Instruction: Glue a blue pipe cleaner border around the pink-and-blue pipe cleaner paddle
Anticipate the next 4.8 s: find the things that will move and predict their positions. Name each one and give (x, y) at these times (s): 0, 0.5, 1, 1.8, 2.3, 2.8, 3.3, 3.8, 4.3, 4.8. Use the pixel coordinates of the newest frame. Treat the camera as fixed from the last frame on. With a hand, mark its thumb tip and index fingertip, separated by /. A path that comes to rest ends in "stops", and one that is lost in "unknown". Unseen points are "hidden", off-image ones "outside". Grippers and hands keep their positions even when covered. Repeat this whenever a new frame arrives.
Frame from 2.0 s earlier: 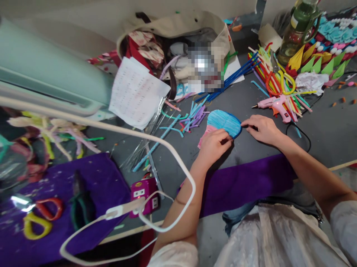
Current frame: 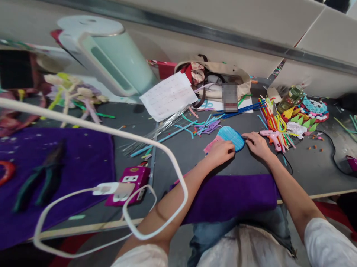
pink hot glue gun: (272, 136) (272, 136) (272, 136) (285, 128) (298, 120) (259, 134) (249, 144) stops
dark blue pipe cleaner: (242, 148) (242, 148) (242, 146) (242, 146) (243, 145) (242, 144) (240, 145) (238, 142) stops

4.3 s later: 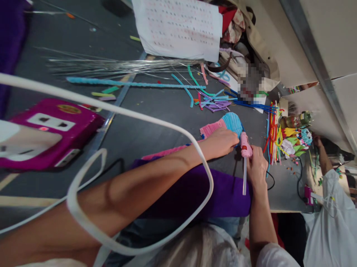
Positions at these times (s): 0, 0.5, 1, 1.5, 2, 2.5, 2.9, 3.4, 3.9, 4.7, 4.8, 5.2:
pink hot glue gun: (245, 146) (246, 147) (246, 148) (247, 149) (247, 151) (248, 152) (248, 153) (248, 154) (249, 155) (247, 148) stops
right hand: (248, 154)/(248, 147) (248, 154)/(248, 149) (249, 155)/(249, 150) (249, 157)/(250, 152) (250, 158)/(250, 154) (250, 160)/(251, 156) (250, 161)/(251, 156) (251, 162)/(251, 157) (251, 164)/(251, 159) (250, 155)/(249, 149) stops

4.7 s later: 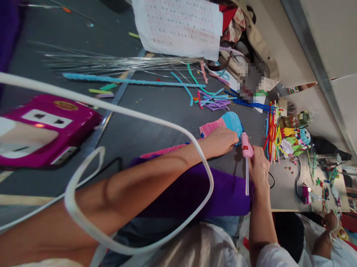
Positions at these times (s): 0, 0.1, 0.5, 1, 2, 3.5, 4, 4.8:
pink hot glue gun: (247, 147) (246, 147) (246, 146) (247, 147) (248, 151) hidden (271, 144) (268, 145)
dark blue pipe cleaner: (240, 141) (240, 141) (240, 141) (240, 142) (240, 144) (241, 144) (240, 145) (235, 148)

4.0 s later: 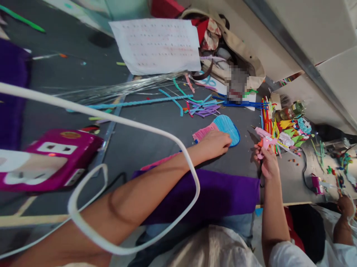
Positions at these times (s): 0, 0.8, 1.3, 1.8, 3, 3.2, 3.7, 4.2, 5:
dark blue pipe cleaner: (236, 145) (232, 148) stops
right hand: (260, 147)/(259, 145) (245, 145)/(241, 141) (240, 146)/(236, 139) (239, 146)/(235, 139) (239, 142)/(234, 137) (239, 142)/(234, 137) (243, 140)/(239, 134) (242, 142)/(238, 135) (240, 144)/(238, 135)

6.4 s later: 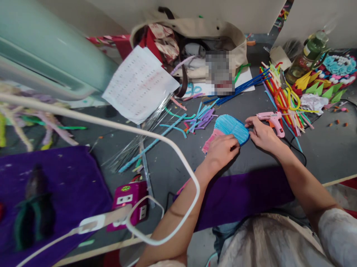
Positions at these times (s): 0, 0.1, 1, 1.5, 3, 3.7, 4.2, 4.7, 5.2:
pink-and-blue pipe cleaner paddle: (226, 132) (226, 132) (226, 132) (226, 132) (228, 131) (225, 133) (231, 138) (238, 139) (233, 140)
dark blue pipe cleaner: (245, 142) (245, 142) (245, 142) (245, 143) (243, 142) (231, 145) (249, 143) (251, 136) (247, 136)
left hand: (236, 147)/(237, 151) (236, 147)/(237, 151) (236, 147)/(237, 151) (236, 147)/(237, 151) (234, 149)/(236, 148) (206, 156)/(206, 155) (248, 169)/(247, 166) (235, 141)/(239, 143) (241, 142)/(242, 141)
right hand: (251, 134)/(245, 124) (252, 134)/(245, 124) (252, 134)/(245, 124) (252, 134)/(245, 125) (247, 140)/(245, 141) (241, 143)/(234, 142) (250, 134)/(241, 132) (251, 133)/(250, 131) (252, 141)/(248, 139)

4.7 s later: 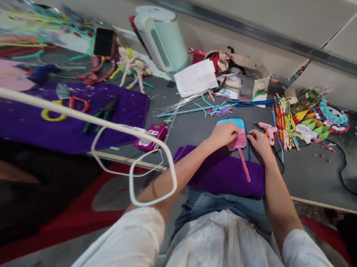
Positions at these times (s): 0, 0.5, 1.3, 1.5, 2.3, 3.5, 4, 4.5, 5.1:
pink-and-blue pipe cleaner paddle: (237, 133) (233, 134) (232, 133) (232, 134) (231, 133) (232, 129) (231, 123) stops
left hand: (234, 134)/(236, 138) (238, 138)/(239, 138) (236, 141)/(247, 136) (237, 140)/(246, 139) (236, 143)/(243, 141) (237, 139)/(243, 136) (241, 133)/(244, 131) (235, 136)/(244, 133) (236, 137)/(244, 134)
right hand: (248, 136)/(248, 135) (246, 141)/(244, 139) (251, 152)/(244, 148) (251, 154)/(244, 154) (248, 154)/(240, 153) (244, 155)/(240, 148) (248, 141)/(247, 139) (246, 142)/(245, 140) (244, 144)/(242, 142)

